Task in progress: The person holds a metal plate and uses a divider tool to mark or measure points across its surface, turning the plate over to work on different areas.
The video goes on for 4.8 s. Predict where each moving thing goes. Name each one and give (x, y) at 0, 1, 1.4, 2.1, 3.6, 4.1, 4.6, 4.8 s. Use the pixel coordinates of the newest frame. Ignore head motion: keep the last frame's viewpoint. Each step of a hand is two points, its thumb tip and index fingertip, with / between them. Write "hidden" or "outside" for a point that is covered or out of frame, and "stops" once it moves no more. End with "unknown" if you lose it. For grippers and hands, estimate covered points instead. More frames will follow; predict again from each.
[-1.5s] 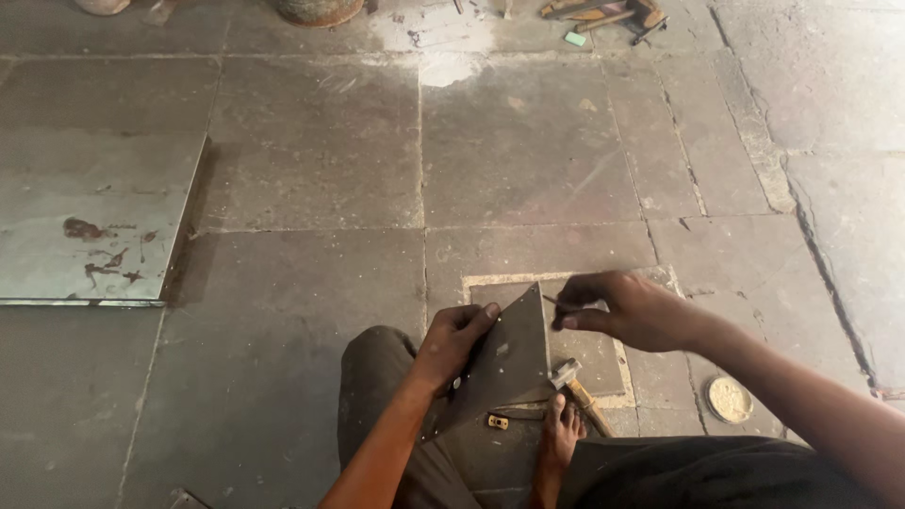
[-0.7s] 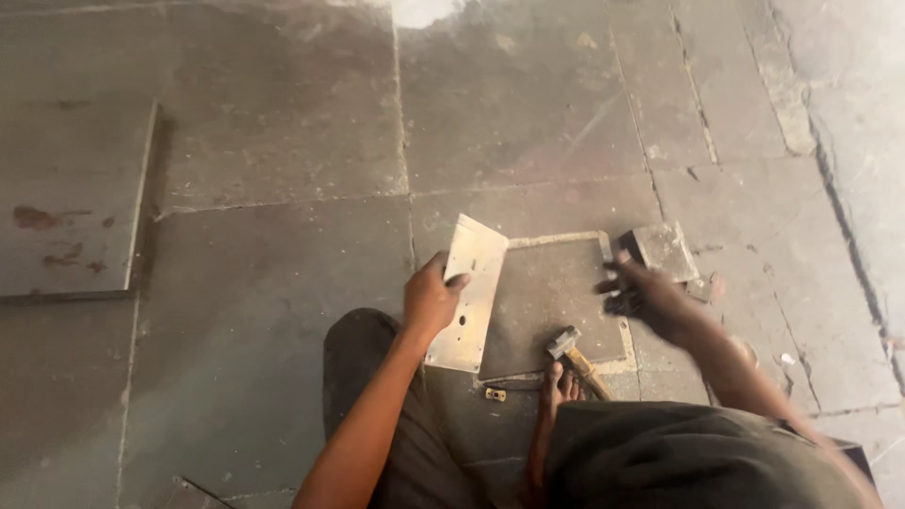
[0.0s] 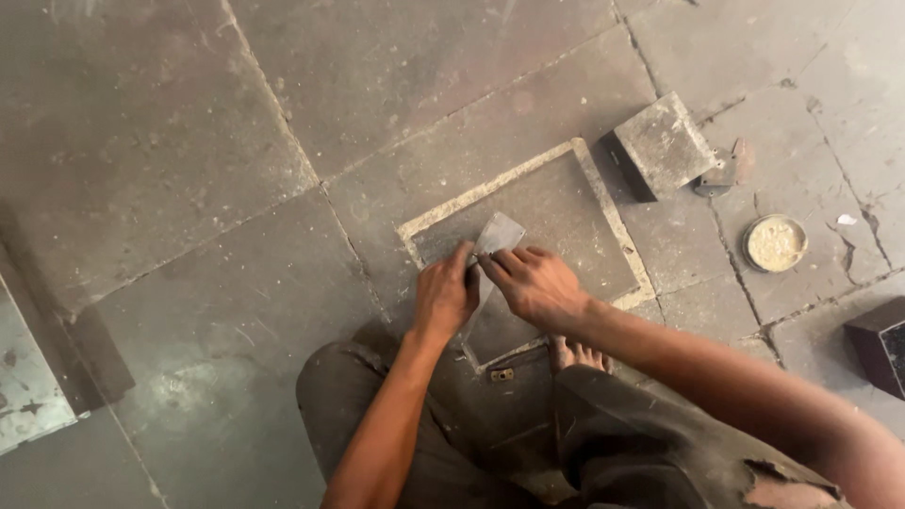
rectangular metal plate with holes: (484, 283) (474, 268) (477, 272) (475, 272) (492, 275) (497, 274) (475, 308) (481, 297)
T-handle tap wrench: (495, 263) (490, 256) (491, 260) (514, 264) (532, 282) (534, 277) (516, 266) (523, 292)
left hand: (480, 262)/(474, 231) (476, 242)/(459, 224) (477, 256)/(467, 235) (478, 249)/(468, 242) (494, 274)/(487, 257) (501, 272)/(490, 252) (467, 252)/(482, 240) (508, 282)/(484, 231)
right hand: (483, 266)/(457, 240) (459, 248)/(461, 216) (467, 270)/(467, 229) (523, 230)/(503, 255) (560, 259)/(551, 272) (561, 264)/(548, 300) (547, 310)/(554, 257) (546, 272)/(550, 297)

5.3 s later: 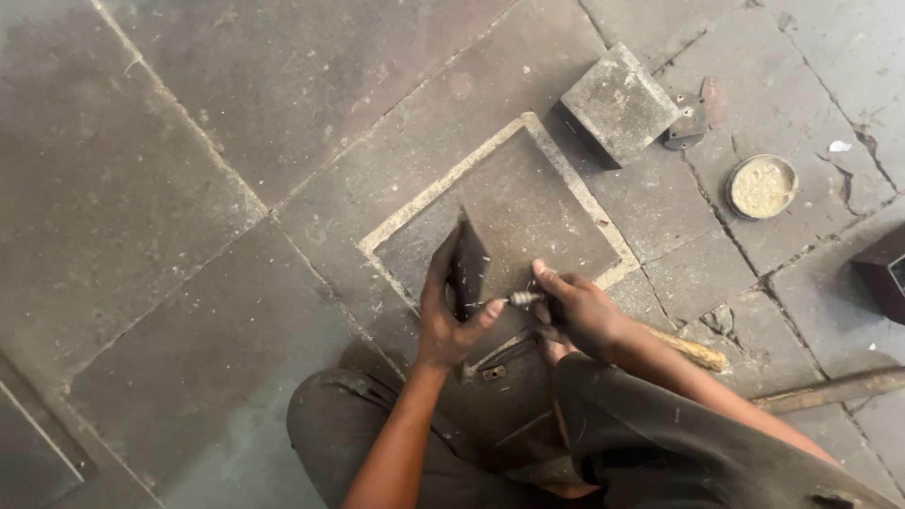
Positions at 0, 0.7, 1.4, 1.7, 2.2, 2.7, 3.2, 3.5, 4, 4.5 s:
rectangular metal plate with holes: (471, 283) (440, 306) (446, 289) (443, 307) (434, 305) (434, 291) (443, 283) (448, 280) (451, 276) (453, 275)
T-handle tap wrench: (525, 298) (479, 276) (500, 283) (470, 271) (485, 292) (485, 276) (496, 275) (500, 274) (507, 282) (507, 287)
left hand: (500, 304)/(452, 232) (443, 261)/(450, 224) (471, 287)/(444, 221) (465, 284)/(451, 232) (463, 299)/(442, 228) (466, 284)/(441, 224) (477, 284)/(447, 220) (476, 291)/(447, 225) (483, 300)/(450, 228) (484, 301)/(450, 229)
right hand: (529, 282)/(535, 291) (519, 313)/(523, 256) (518, 255)/(516, 293) (514, 285)/(512, 263) (507, 266)/(520, 236) (507, 264)/(517, 244) (517, 258)/(528, 243) (521, 257)/(528, 250) (522, 260)/(528, 281) (521, 268)/(518, 300)

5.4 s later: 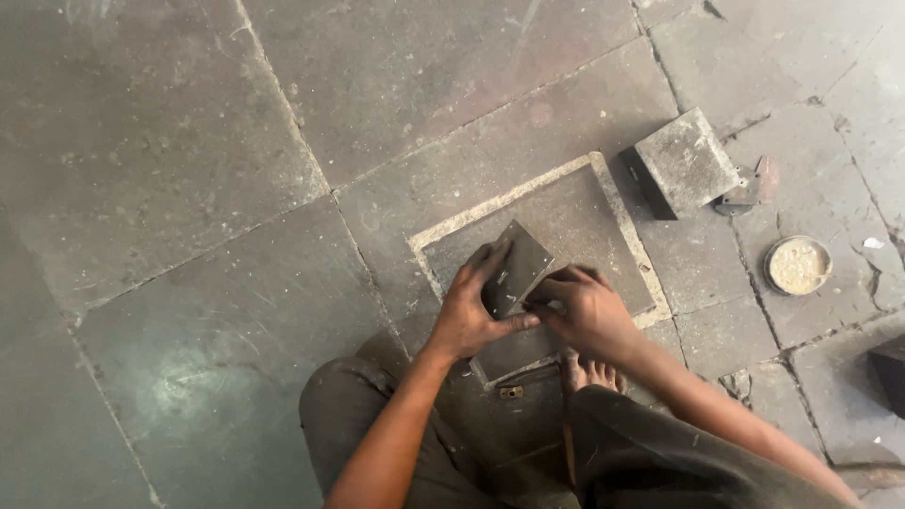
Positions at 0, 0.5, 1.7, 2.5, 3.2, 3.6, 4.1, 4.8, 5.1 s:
rectangular metal plate with holes: (509, 279) (506, 268) (501, 246) (566, 238) (509, 230) (467, 236) (517, 256) (512, 237) (542, 230)
T-handle tap wrench: (537, 307) (537, 294) (564, 256) (637, 258) (575, 272) (660, 179) (594, 221) (572, 213) (590, 197)
left hand: (540, 329)/(509, 239) (531, 315)/(491, 231) (567, 323)/(484, 170) (618, 302)/(563, 155) (573, 275)/(499, 150) (418, 196)/(468, 148) (502, 222)/(517, 197) (499, 201)/(504, 182) (539, 226)/(545, 216)
right hand: (530, 317)/(530, 300) (533, 307)/(544, 273) (548, 282)/(545, 244) (614, 286)/(610, 252) (566, 304)/(572, 271) (628, 202)/(647, 159) (608, 249)/(572, 215) (607, 200)/(588, 152) (626, 236)/(607, 206)

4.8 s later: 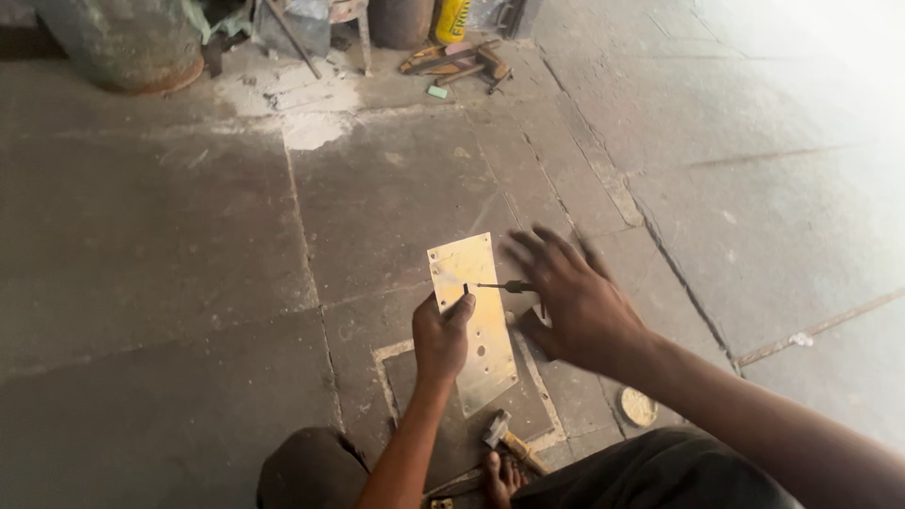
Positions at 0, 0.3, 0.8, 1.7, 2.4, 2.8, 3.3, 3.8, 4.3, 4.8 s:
rectangular metal plate with holes: (474, 320) (492, 314) (464, 314) (463, 314) (455, 321) (468, 317) (457, 303) (450, 320) (445, 316) (456, 320)
T-handle tap wrench: (515, 287) (517, 301) (498, 284) (485, 288) (492, 286) (519, 292) (500, 288) (500, 292) (496, 277) (492, 289)
left hand: (470, 295)/(472, 288) (492, 309)/(494, 308) (457, 289)/(457, 285) (460, 298)/(465, 296) (453, 305)/(480, 292) (479, 323)/(466, 282) (468, 320)/(444, 273) (459, 325)/(452, 277) (458, 331)/(445, 282) (464, 331)/(461, 282)
right hand: (531, 279)/(522, 259) (537, 322)/(526, 309) (518, 264)/(507, 242) (497, 306)/(484, 287) (512, 318)/(497, 265) (509, 281)/(495, 259) (507, 275)/(503, 270) (494, 295)/(494, 266) (516, 251)/(499, 285) (485, 307)/(476, 287)

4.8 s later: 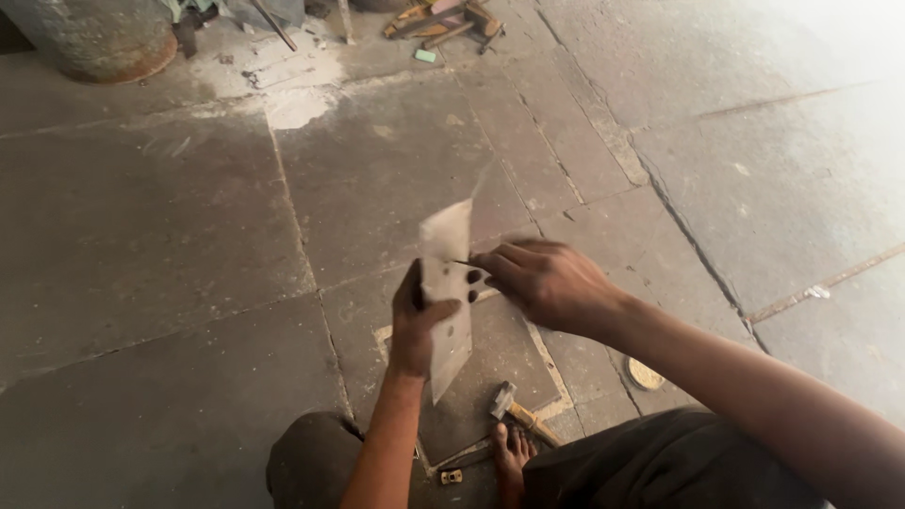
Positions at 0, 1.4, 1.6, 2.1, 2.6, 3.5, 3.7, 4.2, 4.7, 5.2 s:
T-handle tap wrench: (484, 264) (493, 253) (479, 251) (488, 251) (492, 253) (483, 256) (485, 255) (475, 251) stops
left hand: (458, 308)/(453, 258) (452, 297)/(437, 253) (441, 293)/(431, 250) (450, 301)/(440, 256) (455, 307)/(441, 257) (444, 302)/(438, 259) (451, 300)/(438, 259) (441, 295)/(433, 254) stops
right hand: (477, 283)/(467, 263) (512, 231)/(507, 240) (506, 271)/(511, 243) (509, 249)/(520, 252) (510, 223)/(525, 268) (505, 249)/(517, 262) (508, 235)/(515, 250) (501, 253)/(507, 217) (510, 286)/(516, 241) (502, 277)/(505, 237)

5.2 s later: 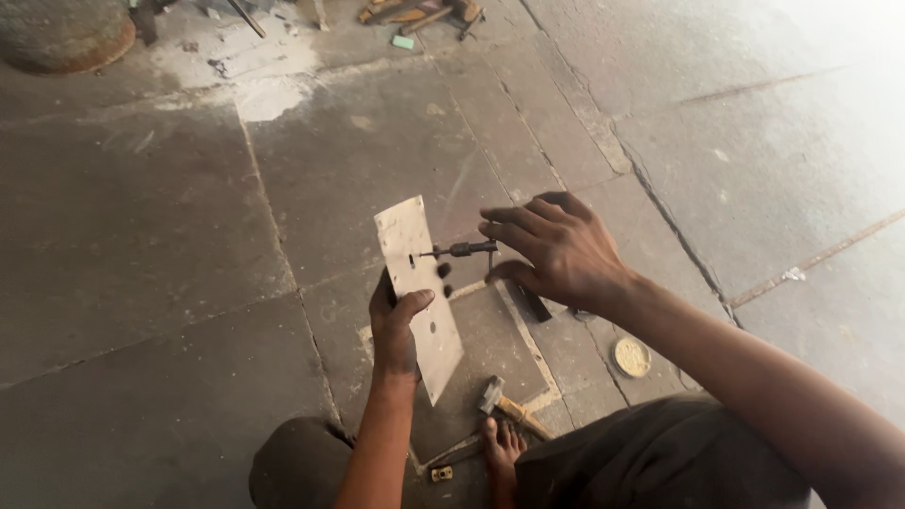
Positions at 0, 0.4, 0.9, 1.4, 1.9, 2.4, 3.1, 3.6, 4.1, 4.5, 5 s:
rectangular metal plate with holes: (420, 297) (417, 298) (414, 296) (422, 296) (433, 296) (430, 295) (423, 297) (416, 296) (481, 291) (470, 283) (464, 285)
T-handle tap wrench: (461, 249) (457, 249) (455, 249) (465, 255) (475, 255) (474, 255) (467, 259) (456, 257) (478, 273) (494, 284) (511, 297)
left hand: (427, 296)/(422, 253) (423, 293)/(422, 255) (420, 295)/(415, 252) (433, 298)/(424, 253) (447, 304)/(426, 256) (446, 301)/(425, 251) (430, 301)/(427, 253) (428, 296)/(416, 247) (475, 329)/(453, 257) (467, 320)/(442, 253) (461, 323)/(446, 257)
right hand: (488, 276)/(491, 233) (497, 289)/(501, 238) (487, 275)/(492, 234) (488, 235)/(500, 266) (492, 222)/(499, 262) (485, 222)/(491, 268) (490, 256)/(466, 251) (476, 275)/(443, 275) (496, 303)/(470, 284) (490, 290)/(488, 279) (489, 282)/(484, 278)

